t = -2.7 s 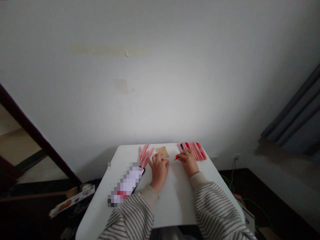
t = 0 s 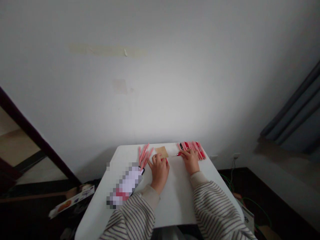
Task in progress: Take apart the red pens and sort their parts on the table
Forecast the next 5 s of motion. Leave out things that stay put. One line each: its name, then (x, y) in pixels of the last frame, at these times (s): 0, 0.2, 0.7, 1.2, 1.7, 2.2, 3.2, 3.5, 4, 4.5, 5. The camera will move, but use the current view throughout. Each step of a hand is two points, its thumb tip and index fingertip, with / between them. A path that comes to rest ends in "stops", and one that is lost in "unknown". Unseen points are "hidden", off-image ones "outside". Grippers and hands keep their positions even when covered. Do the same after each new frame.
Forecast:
thin red pen refill: (167, 157) (168, 157) (168, 157) (170, 158) hidden hidden hidden hidden hidden hidden (158, 160)
left hand: (166, 162)/(166, 161) (166, 163)/(166, 161) (166, 162)/(166, 161) (171, 162)/(171, 159) (171, 161)/(171, 161) (170, 161)/(171, 161) (170, 163)/(170, 163) (170, 163)/(170, 163) (169, 162)/(170, 161) (166, 161)/(165, 160) (160, 165)/(158, 159)
right hand: (182, 153)/(179, 152) (182, 153)/(179, 152) (182, 153)/(180, 152) (182, 155)/(179, 153) (181, 155)/(177, 154) (180, 154)/(177, 153) (183, 153)/(181, 151) (183, 153)/(181, 152) (183, 153)/(180, 152) (183, 154)/(179, 153) (179, 159)/(175, 158)

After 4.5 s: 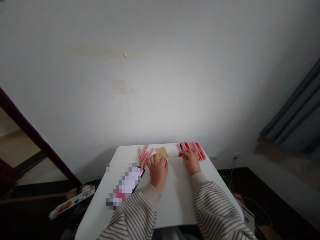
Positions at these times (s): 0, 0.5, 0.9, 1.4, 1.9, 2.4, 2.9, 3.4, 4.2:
red pen cap: (181, 155) (177, 160) (176, 161) (173, 157) stops
left hand: (166, 162)/(165, 160) (160, 165)/(158, 159) (159, 169)/(157, 161) stops
right hand: (183, 155)/(179, 153) (179, 159)/(175, 159) (177, 159)/(172, 158) (176, 158)/(169, 155) (177, 158)/(172, 152) (177, 157)/(176, 159) (177, 157)/(176, 158) (177, 157)/(175, 153) (172, 162)/(168, 160)

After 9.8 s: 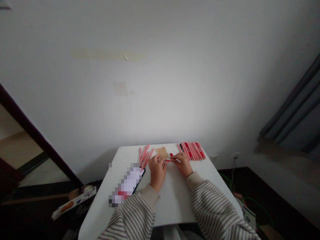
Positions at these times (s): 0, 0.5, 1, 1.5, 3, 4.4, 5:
red pen cap: (171, 155) (171, 155) (171, 155) (174, 160) hidden (175, 157) (177, 159)
right hand: (172, 159)/(170, 158) (173, 157)/(171, 155) (176, 159)/(171, 160) (175, 161)/(171, 160) (175, 157)/(172, 155) (174, 156)/(173, 155) (176, 154)/(176, 152)

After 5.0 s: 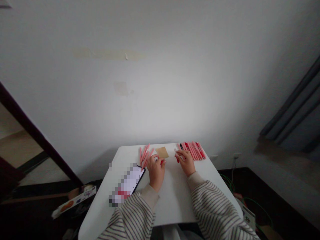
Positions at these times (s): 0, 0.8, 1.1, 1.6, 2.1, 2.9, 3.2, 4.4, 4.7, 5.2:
translucent red pen barrel: (177, 154) (177, 155) (177, 155) (172, 158) (170, 159) stops
right hand: (177, 154)/(176, 152) (176, 155)/(177, 154) (177, 154)/(177, 152) (174, 159)/(172, 157) stops

